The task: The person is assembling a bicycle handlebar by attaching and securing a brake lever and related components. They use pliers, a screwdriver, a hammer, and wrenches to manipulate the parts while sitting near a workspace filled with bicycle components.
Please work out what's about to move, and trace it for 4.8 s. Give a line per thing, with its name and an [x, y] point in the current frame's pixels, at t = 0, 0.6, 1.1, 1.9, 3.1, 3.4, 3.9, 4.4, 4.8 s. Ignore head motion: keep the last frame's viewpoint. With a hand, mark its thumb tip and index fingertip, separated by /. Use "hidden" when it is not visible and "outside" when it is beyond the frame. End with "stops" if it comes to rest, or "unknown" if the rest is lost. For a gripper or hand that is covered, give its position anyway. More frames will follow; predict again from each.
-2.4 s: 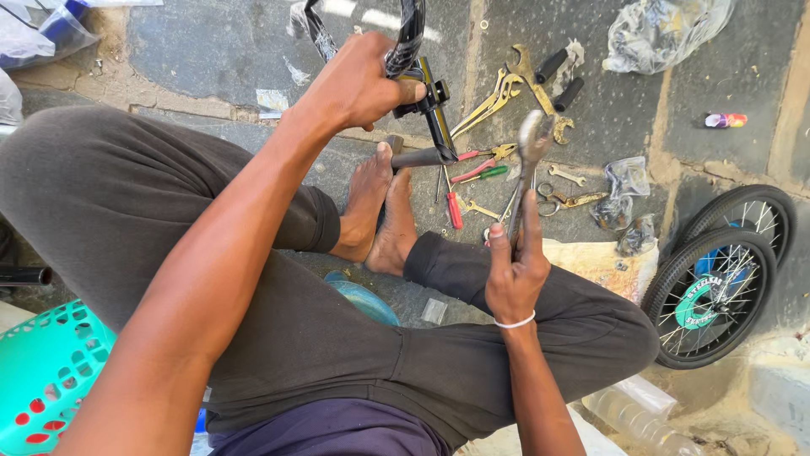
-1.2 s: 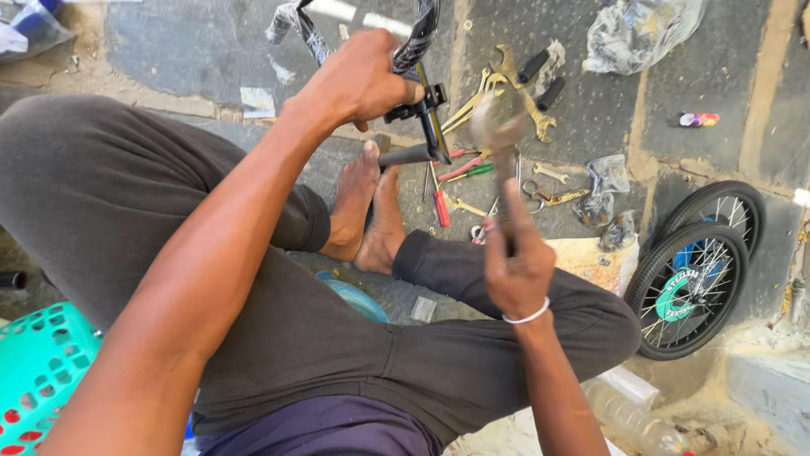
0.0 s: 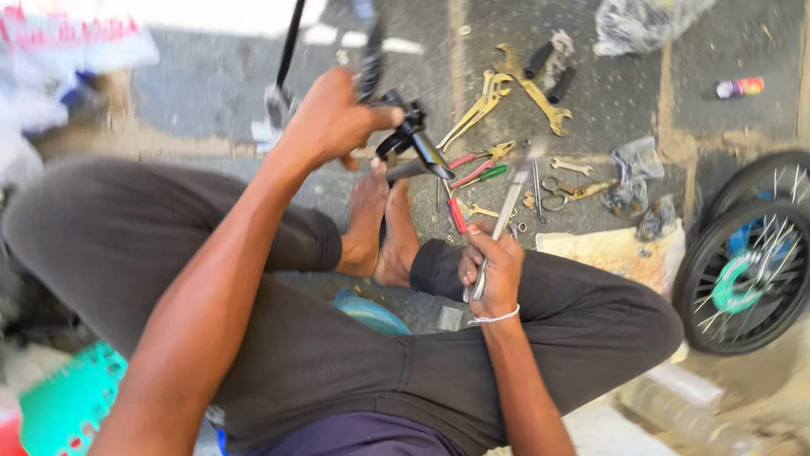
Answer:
black plastic-wrapped bicycle handlebar with stem: [370, 86] [288, 39] [276, 30] [231, 43] [330, 74] [325, 72] [350, 86] [359, 93] [373, 94]
large steel open-ended wrench: [501, 225] [480, 230] [479, 231] [477, 232] [476, 237] [477, 234] [472, 235] [471, 236] [477, 231]
left hand: [397, 113]/[367, 127] [343, 32]/[347, 60] [325, 14]/[329, 48] outside/[260, 25] [375, 72]/[370, 101] [371, 80]/[368, 92] [385, 107]/[367, 113] [393, 113]/[376, 109] [397, 115]/[381, 108]
right hand: [474, 231]/[472, 227] [468, 230]/[454, 230] [468, 232]/[454, 230] [468, 229]/[455, 230] [467, 232]/[453, 232] [467, 232]/[454, 233] [459, 236]/[454, 235] [456, 236]/[454, 236] [466, 236]/[464, 228]

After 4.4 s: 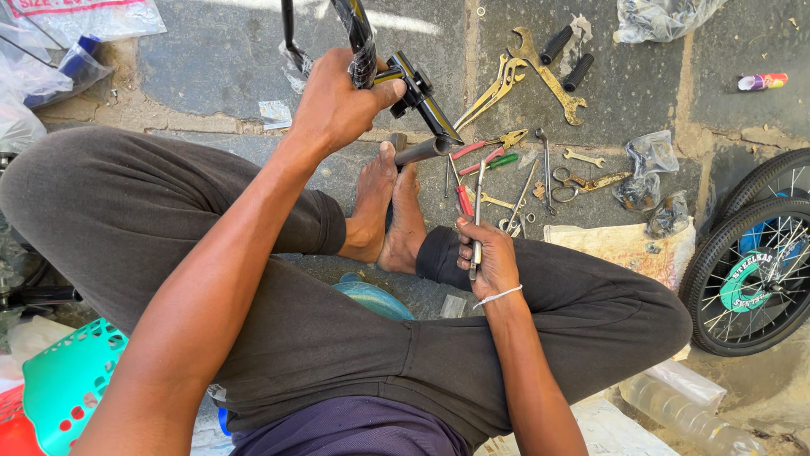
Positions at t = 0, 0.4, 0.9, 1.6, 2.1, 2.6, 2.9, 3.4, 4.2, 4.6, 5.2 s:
black plastic-wrapped bicycle handlebar with stem: [363, 66] [378, 67] [386, 61] [381, 57] [389, 53] [392, 54] [384, 54] [386, 57] [389, 45] [391, 56] [378, 42]
large steel open-ended wrench: [477, 222] [484, 217] [507, 189] [478, 222] [544, 181] [485, 190] [584, 232] [482, 191] [529, 177] [485, 195] [541, 187]
left hand: [399, 88]/[381, 84] [403, 91]/[386, 83] [401, 87]/[378, 79] [396, 85]/[368, 83] [400, 83]/[375, 69] [405, 84]/[385, 56] [398, 86]/[381, 54] [400, 80]/[384, 44] [398, 82]/[382, 55] [402, 86]/[380, 60] [390, 66]/[367, 37]
right hand: [462, 221]/[460, 221] [472, 222]/[470, 213] [475, 221]/[490, 241] [484, 223]/[450, 229] [507, 221]/[503, 215] [467, 213]/[486, 224] [517, 222]/[522, 226] [473, 213]/[488, 228] [488, 205]/[490, 213] [467, 207]/[485, 219] [501, 201]/[502, 222]

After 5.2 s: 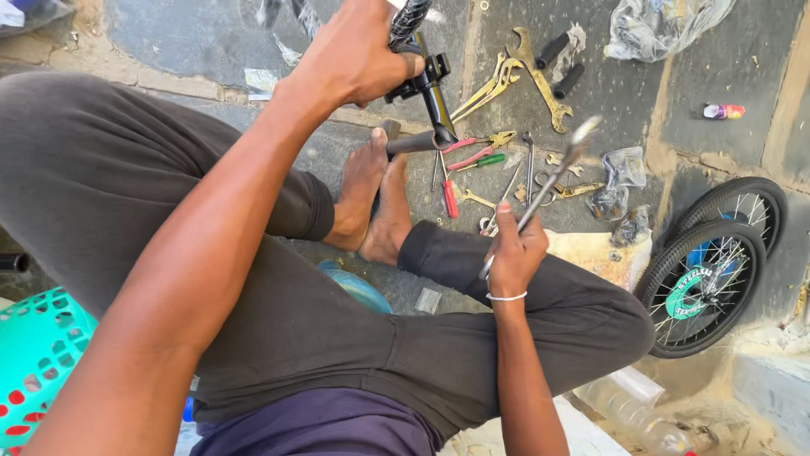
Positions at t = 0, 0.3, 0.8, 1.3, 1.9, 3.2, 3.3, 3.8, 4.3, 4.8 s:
black plastic-wrapped bicycle handlebar with stem: [406, 32] [410, 41] [410, 45] [409, 43] [408, 47] [421, 94] [424, 102] [462, 204] [460, 233] [447, 236]
large steel open-ended wrench: [539, 196] [494, 194] [491, 192] [465, 197] [498, 237] [617, 30] [585, 28] [624, 188] [524, 208] [564, 169]
left hand: [417, 58]/[395, 24] [414, 73]/[387, 55] [419, 77]/[393, 55] [417, 76]/[396, 51] [418, 78]/[388, 60] [415, 101]/[477, 65] [436, 113]/[477, 66] [475, 205]/[464, 175] [478, 224]/[452, 209] [468, 226]/[446, 213]
right hand: [500, 206]/[497, 227] [469, 215]/[479, 237] [466, 209]/[479, 230] [452, 213]/[465, 224] [479, 212]/[481, 215] [536, 65]/[544, 42] [543, 69]/[543, 49] [618, 190]/[601, 176] [517, 214]/[511, 213] [539, 200]/[545, 184]

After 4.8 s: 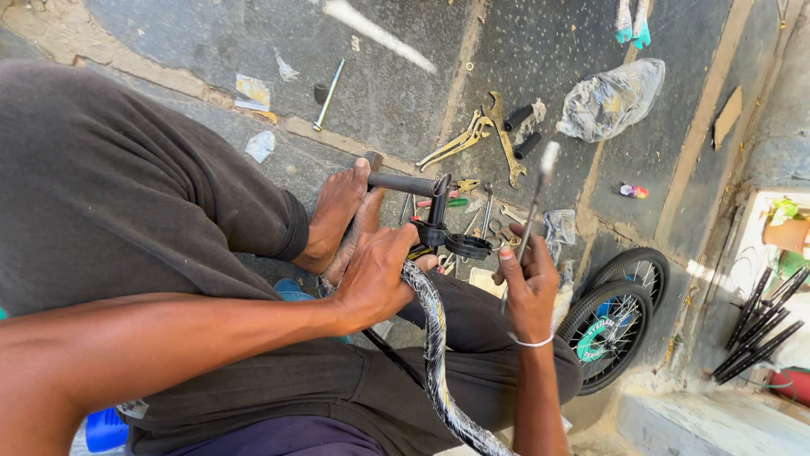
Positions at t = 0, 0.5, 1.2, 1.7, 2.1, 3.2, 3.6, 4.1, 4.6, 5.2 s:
large steel open-ended wrench: [526, 225] [504, 224] [494, 199] [476, 201] [478, 198] [483, 183] [476, 201] [512, 179] [539, 204] [493, 201]
left hand: [436, 266]/[416, 250] [435, 264]/[416, 246] [435, 266]/[416, 247] [435, 261]/[413, 245] [434, 262]/[416, 239] [432, 253]/[413, 231] [432, 253]/[414, 227] [430, 261]/[419, 223] [423, 269]/[416, 239] [419, 259]/[414, 228]
right hand: [500, 250]/[507, 236] [493, 236]/[499, 233] [493, 226]/[502, 223] [486, 227]/[491, 212] [495, 221]/[494, 202] [488, 217]/[494, 206] [493, 217]/[491, 202] [506, 200]/[516, 193] [521, 211]/[527, 216] [486, 211]/[493, 201]

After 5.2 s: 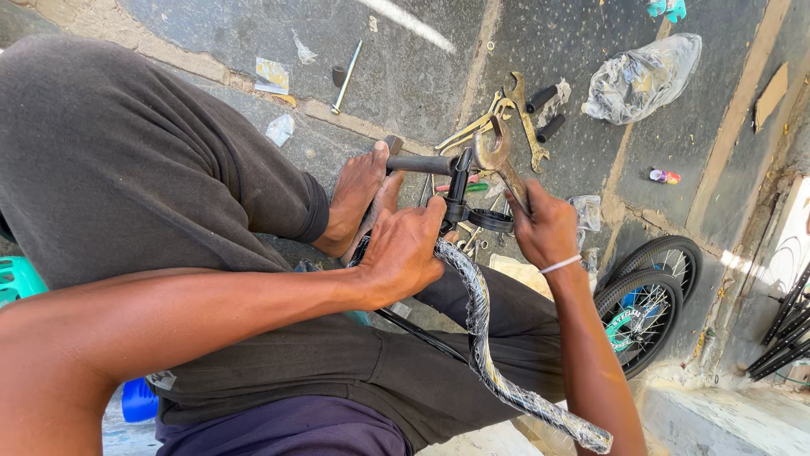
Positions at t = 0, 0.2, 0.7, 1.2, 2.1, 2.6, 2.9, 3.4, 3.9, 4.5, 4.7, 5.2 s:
black plastic-wrapped bicycle handlebar with stem: [447, 251] [444, 251] [514, 330] [554, 316] [506, 382] [579, 307] [573, 125] [474, 11] [469, 75] [482, 69] [491, 65] [448, 88]
large steel open-ended wrench: [515, 187] [516, 184] [650, 240] [798, 367] [733, 433] outside [695, 348] [547, 257] [538, 251] [546, 244] [549, 249] [508, 233]
left hand: [439, 245]/[435, 214] [437, 246]/[433, 216] [521, 308]/[511, 299] [572, 355]/[580, 348] outside [640, 345]/[647, 289] [622, 180]/[622, 156] [516, 57]/[490, 45] [480, 92]/[457, 52] [506, 91]/[481, 51] [513, 96]/[493, 52] [461, 92]/[454, 60]
right hand: [508, 198]/[516, 187] [512, 186]/[520, 180] [617, 237]/[592, 232] [773, 376]/[703, 337] [662, 447]/[640, 412] outside/[771, 413] [692, 334]/[657, 324] [546, 251]/[522, 250] [532, 265]/[541, 249] [553, 265]/[563, 224] [553, 264]/[565, 226] [503, 239]/[512, 219]

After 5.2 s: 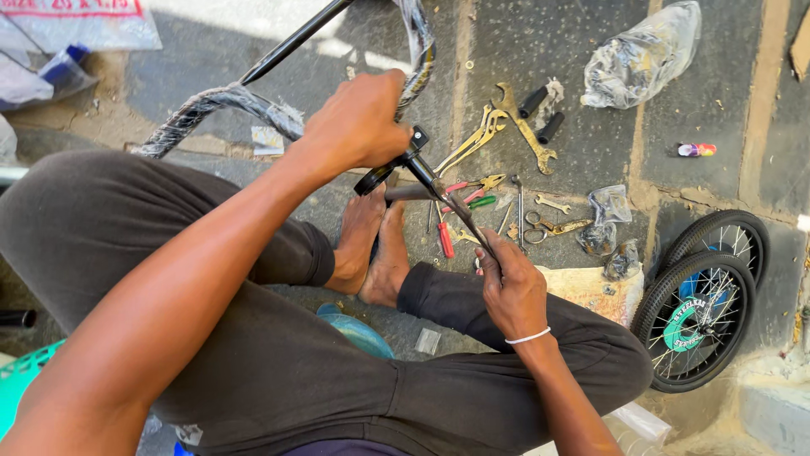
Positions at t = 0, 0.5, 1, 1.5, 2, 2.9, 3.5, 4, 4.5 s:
black plastic-wrapped bicycle handlebar with stem: [386, 127] [385, 147] [385, 152] [385, 153] [391, 153] [394, 157] [377, 157] [403, 161] [402, 163]
large steel open-ended wrench: [483, 243] [481, 243] [483, 242] [502, 255] [507, 246] [467, 243] [519, 245] [499, 252] [472, 253]
left hand: [396, 127]/[386, 102] [386, 134]/[378, 118] [388, 135]/[380, 119] [386, 133]/[378, 116] [393, 129]/[379, 112] [391, 132]/[381, 118] [377, 131]/[369, 114] [399, 135]/[391, 118] [400, 136]/[390, 119]
right hand: [480, 250]/[484, 229] [473, 258]/[477, 254] [472, 252]/[482, 252] [487, 258]/[491, 257] [492, 257]/[485, 267] [462, 251]/[480, 261] [499, 249]/[504, 261] [487, 259]/[495, 272] [464, 256]/[477, 265]

